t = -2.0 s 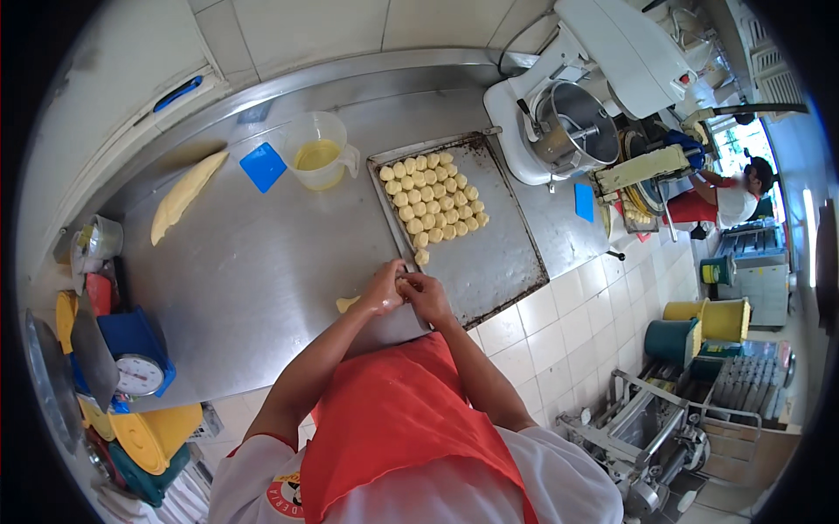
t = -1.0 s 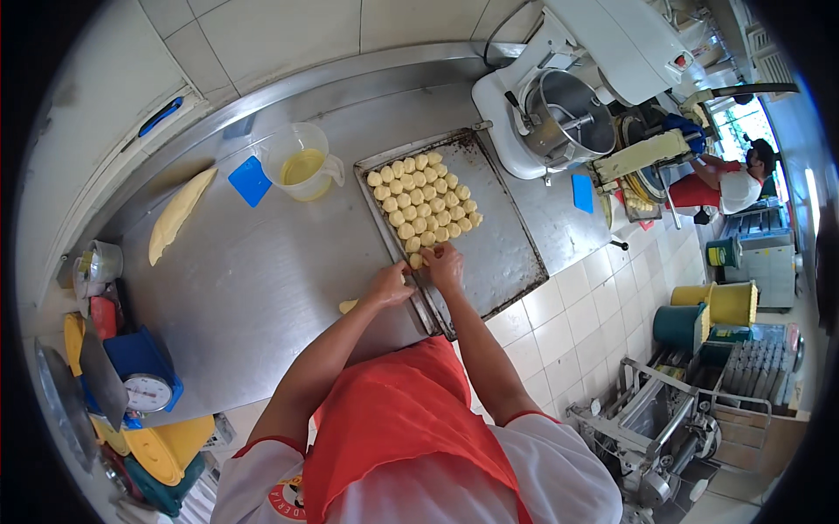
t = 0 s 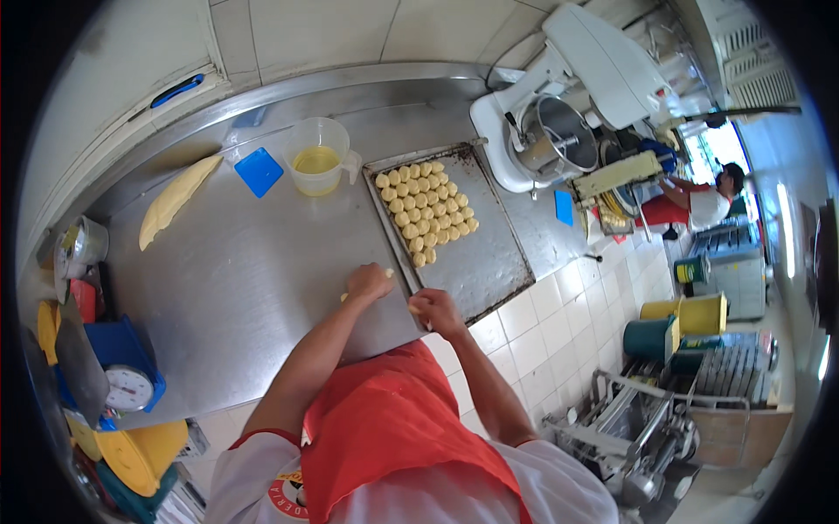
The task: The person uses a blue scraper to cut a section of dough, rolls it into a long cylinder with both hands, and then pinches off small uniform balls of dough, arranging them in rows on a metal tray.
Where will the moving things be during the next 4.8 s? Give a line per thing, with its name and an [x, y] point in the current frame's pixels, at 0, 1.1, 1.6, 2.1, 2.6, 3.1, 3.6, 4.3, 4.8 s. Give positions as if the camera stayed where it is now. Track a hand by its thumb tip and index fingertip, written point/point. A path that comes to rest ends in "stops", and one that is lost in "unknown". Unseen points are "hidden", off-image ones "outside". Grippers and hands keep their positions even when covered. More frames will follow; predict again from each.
small dough strip: [359, 288] [381, 296] [391, 290] [400, 299] [389, 276] [414, 292] [408, 295] [399, 299] [422, 295]
small dough ball: [414, 308] [454, 254] stops
small dough ball: hidden hidden hidden hidden [423, 329] [474, 246] stops
left hand: [390, 285]/[385, 283] [406, 302]/[401, 302] [383, 307]/[390, 278] [397, 311]/[400, 283] [394, 291]/[389, 291] [407, 300]/[412, 271] [421, 308]/[419, 305] [393, 308]/[396, 279] [418, 303]/[413, 265]
right hand: [418, 297]/[416, 303] [418, 284]/[420, 288] [460, 251]/[467, 250] [402, 293]/[398, 286] [422, 312]/[419, 319] [467, 245]/[486, 241] [431, 282]/[430, 287] [485, 243]/[489, 246] [428, 291]/[422, 284]

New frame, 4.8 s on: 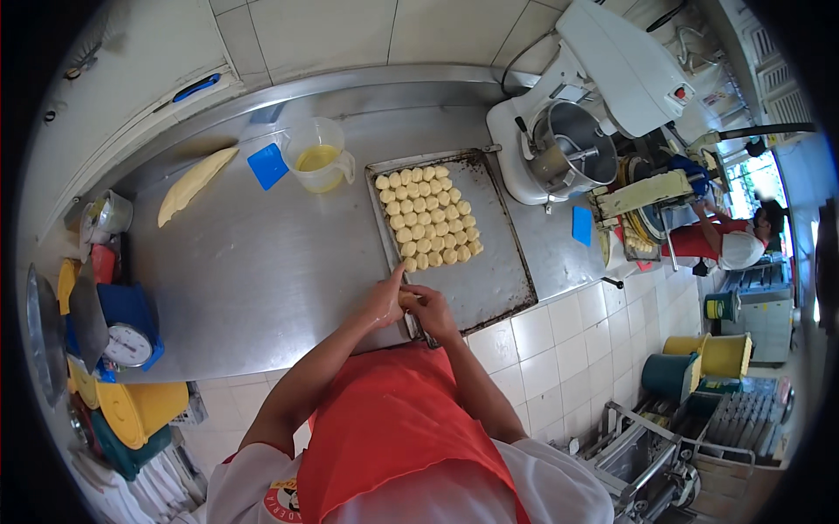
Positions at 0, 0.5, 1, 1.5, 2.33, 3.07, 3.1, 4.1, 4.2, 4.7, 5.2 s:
large yellow dough piece: [193, 182] [193, 182] [193, 182] [193, 182] [193, 182] [193, 182] [193, 182] [187, 175] [183, 178] [177, 184] [179, 198]
blue plastic scraper: [267, 165] [267, 165] [267, 165] [267, 165] [267, 165] [267, 165] [267, 165] [267, 165] [267, 165] [268, 170] [187, 200]
small dough strip: [405, 299] [388, 309] [372, 318] [413, 318] hidden [431, 277] [433, 276] hidden hidden hidden hidden
left hand: [401, 306]/[401, 267] [418, 323]/[414, 322] [375, 324]/[367, 309] [409, 310]/[407, 316] [420, 317]/[416, 345] [350, 334]/[351, 353] [349, 332]/[350, 351] [186, 193]/[173, 199] [193, 189]/[179, 190] [208, 191]/[198, 181] [211, 219]/[205, 208]
right hand: [409, 295]/[405, 287] [426, 308]/[431, 314] [421, 283]/[434, 275] [420, 316]/[415, 310] [445, 310]/[448, 307] [438, 282]/[444, 283] [439, 280]/[445, 282] [246, 145]/[248, 147] [228, 158]/[232, 162] [266, 170]/[280, 157] [194, 202]/[193, 200]

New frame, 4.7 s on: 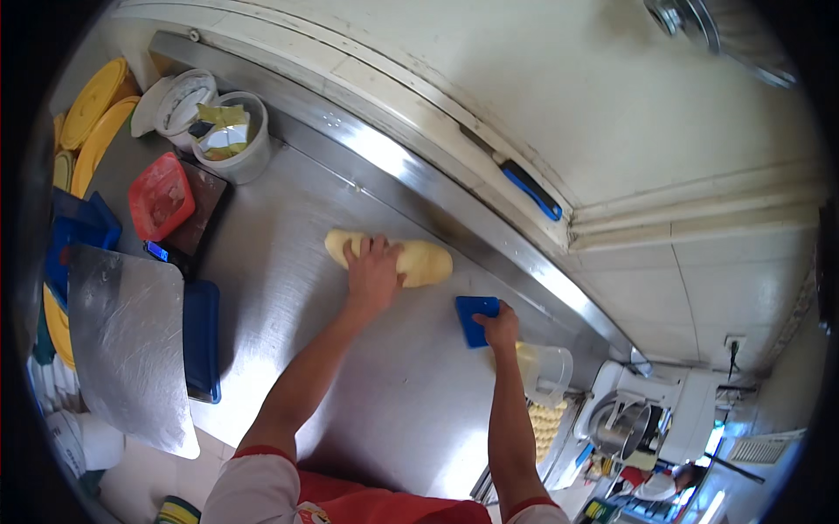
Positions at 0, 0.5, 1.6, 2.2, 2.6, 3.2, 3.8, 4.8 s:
large yellow dough piece: [391, 258] [382, 279] [377, 334] [379, 459] [369, 456] [358, 448] [355, 442] [356, 437]
blue plastic scraper: [476, 320] [358, 249] [485, 349] stops
left hand: [399, 276]/[396, 248] [384, 317]/[388, 301] [367, 347]/[373, 307] [296, 421]/[292, 393] [366, 447]/[360, 425] [415, 421]/[411, 400] [398, 467]/[396, 444] [359, 438]/[342, 419]
right hand: [469, 310]/[486, 305] [364, 260]/[360, 248] [406, 352]/[428, 320] [467, 457]/[478, 443] [532, 348]/[535, 334] [454, 444]/[455, 437] [407, 460]/[420, 447] [532, 348]/[534, 350]

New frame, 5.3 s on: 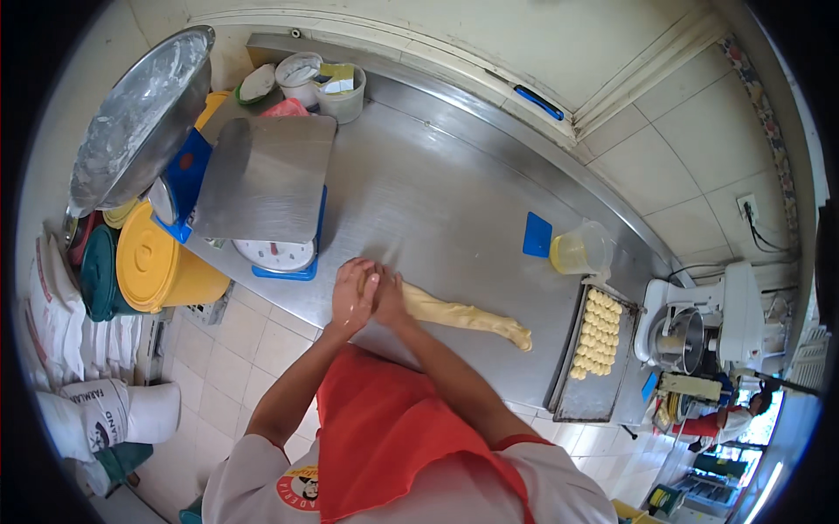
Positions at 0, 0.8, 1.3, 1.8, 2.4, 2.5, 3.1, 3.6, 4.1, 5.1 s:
large yellow dough piece: [433, 309] [435, 294] [469, 264] [436, 318] [437, 324] [447, 301] [446, 307] [433, 324] [448, 298] [460, 320]
left hand: [373, 279]/[368, 266] [447, 346]/[455, 313] [477, 249]/[466, 214] [425, 326]/[418, 305] [496, 335]/[493, 302] [507, 296]/[496, 263] [394, 308]/[409, 278] [459, 355]/[466, 330] [461, 304]/[457, 275] [471, 332]/[470, 321]
right hand: [367, 298]/[371, 272] [475, 343]/[492, 325] [516, 293]/[535, 281] [503, 351]/[509, 344] [506, 340]/[530, 331] [521, 314]/[545, 305] [486, 335]/[490, 313] [465, 354]/[480, 337] [480, 315]/[496, 297] [538, 354]/[540, 342]

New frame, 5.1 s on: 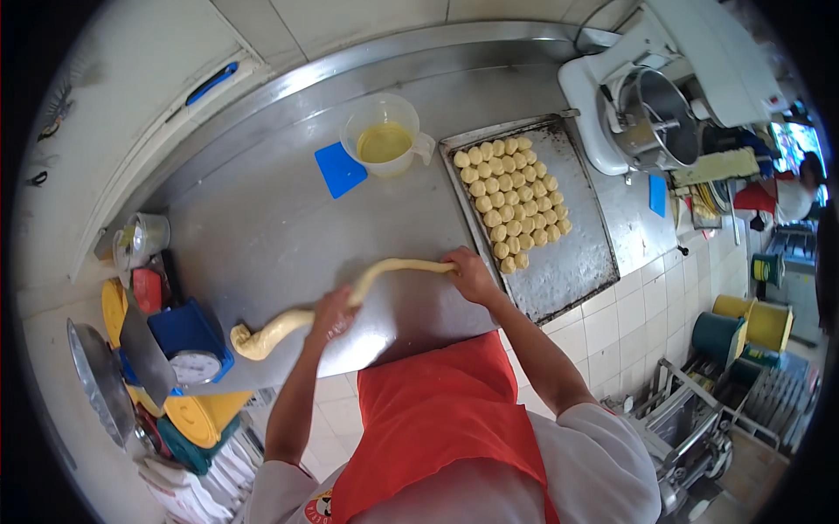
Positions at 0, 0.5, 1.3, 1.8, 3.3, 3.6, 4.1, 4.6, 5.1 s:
large yellow dough piece: [341, 304] [335, 337] [325, 339] [330, 339] [316, 336] [316, 333] [314, 341] [310, 337] [302, 337]
small dough ball: hidden hidden hidden hidden hidden [441, 353] [554, 252] [561, 255] [561, 255]
left hand: [359, 307]/[349, 299] [479, 326]/[480, 307] [443, 296]/[451, 278] [446, 305]/[447, 272] [435, 314]/[429, 307] [420, 294]/[414, 290] [402, 310]/[406, 281] [419, 316]/[416, 305] [402, 299]/[387, 290]
right hand: [455, 274]/[448, 259] [477, 313]/[475, 302] [534, 273]/[533, 266] [451, 299]/[449, 292] [431, 294]/[434, 288] [440, 319]/[437, 320] [542, 247]/[551, 246] [413, 295]/[411, 291] [530, 280]/[525, 276]

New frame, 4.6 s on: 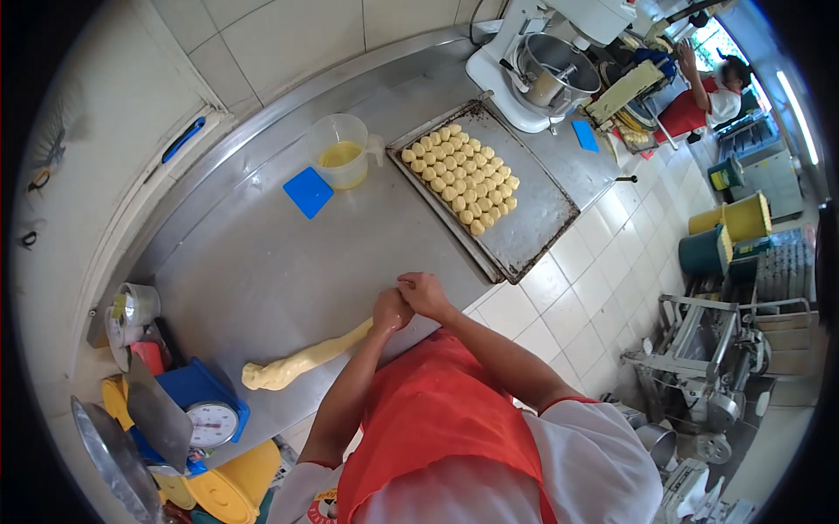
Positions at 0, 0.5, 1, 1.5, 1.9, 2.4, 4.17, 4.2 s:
large yellow dough piece: [317, 355] [309, 359] [311, 359] [307, 357] [297, 363] [305, 359] [298, 360] [297, 360]
small dough ball: hidden [506, 240] [523, 199] stops
small dough ball: hidden hidden hidden hidden [473, 275] [495, 236] [488, 243] [488, 243]
left hand: [413, 304]/[407, 297] [392, 297]/[377, 294] [389, 310]/[381, 288] [392, 303]/[383, 301] [376, 304]/[367, 307] [381, 315]/[372, 306] [375, 321]/[366, 296] [375, 323]/[367, 302]
right hand: [401, 283]/[398, 282] [499, 240]/[494, 239] [437, 251]/[438, 247] [381, 289]/[391, 292] [455, 274]/[452, 268] [483, 242]/[492, 232] [368, 305]/[366, 299] [366, 304]/[364, 300]

